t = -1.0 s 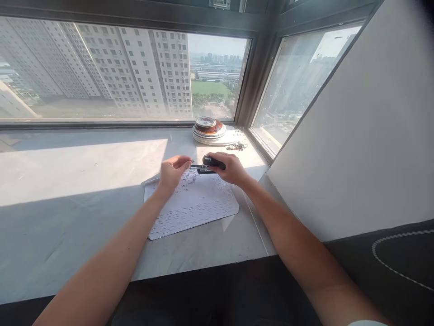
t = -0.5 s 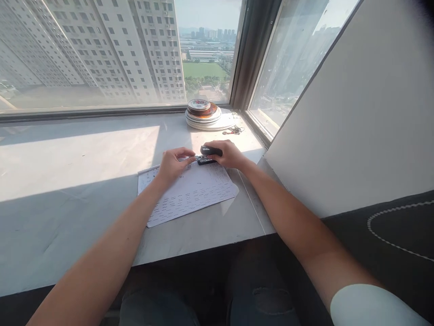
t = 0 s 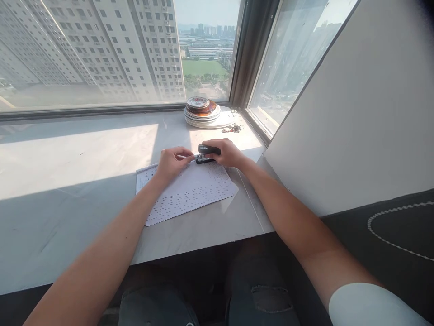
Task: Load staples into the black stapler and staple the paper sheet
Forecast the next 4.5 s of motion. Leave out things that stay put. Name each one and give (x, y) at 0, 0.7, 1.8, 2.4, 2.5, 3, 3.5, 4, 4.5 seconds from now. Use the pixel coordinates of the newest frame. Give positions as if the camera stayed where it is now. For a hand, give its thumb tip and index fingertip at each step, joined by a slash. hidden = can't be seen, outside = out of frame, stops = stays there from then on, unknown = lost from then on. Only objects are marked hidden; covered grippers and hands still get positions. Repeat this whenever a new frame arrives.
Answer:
black stapler: (208, 154) (211, 152) (218, 138) (220, 146) (219, 149) (216, 151) stops
handwritten paper sheet: (185, 189) (185, 189) (182, 186) (177, 184) stops
left hand: (197, 157)/(195, 157) (196, 157)/(195, 157) (192, 160)/(193, 151) (177, 157)/(188, 155) (177, 157)/(188, 155) (198, 167)/(208, 163) (200, 171)/(212, 165) (201, 172)/(213, 166) (201, 176)/(214, 169)
right hand: (207, 155)/(200, 148) (209, 154)/(204, 146) (215, 141)/(211, 132) (220, 150)/(214, 147) (221, 152)/(213, 150) (215, 155)/(212, 156) (209, 145)/(213, 154) (209, 144)/(211, 150) (208, 148)/(211, 155)

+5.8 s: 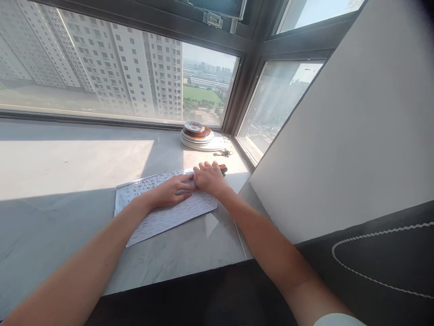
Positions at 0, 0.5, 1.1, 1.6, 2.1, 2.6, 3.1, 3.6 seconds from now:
black stapler: (216, 172) (224, 160) (187, 188) (187, 192) (228, 206) stops
handwritten paper sheet: (165, 205) (166, 204) (167, 207) (167, 207) (167, 207) (167, 207) (90, 243) (25, 253)
left hand: (191, 195)/(202, 191) (191, 194)/(202, 190) (159, 169)/(166, 174) (157, 169)/(163, 174) (160, 170)/(164, 175) (153, 170)/(157, 175) (12, 230)/(15, 214) outside
right hand: (197, 172)/(199, 176) (232, 147)/(227, 160) (176, 175)/(188, 186) (185, 199)/(190, 194) (229, 197)/(221, 189) (213, 181)/(209, 173) (135, 187)/(134, 175) (82, 194)/(77, 177)

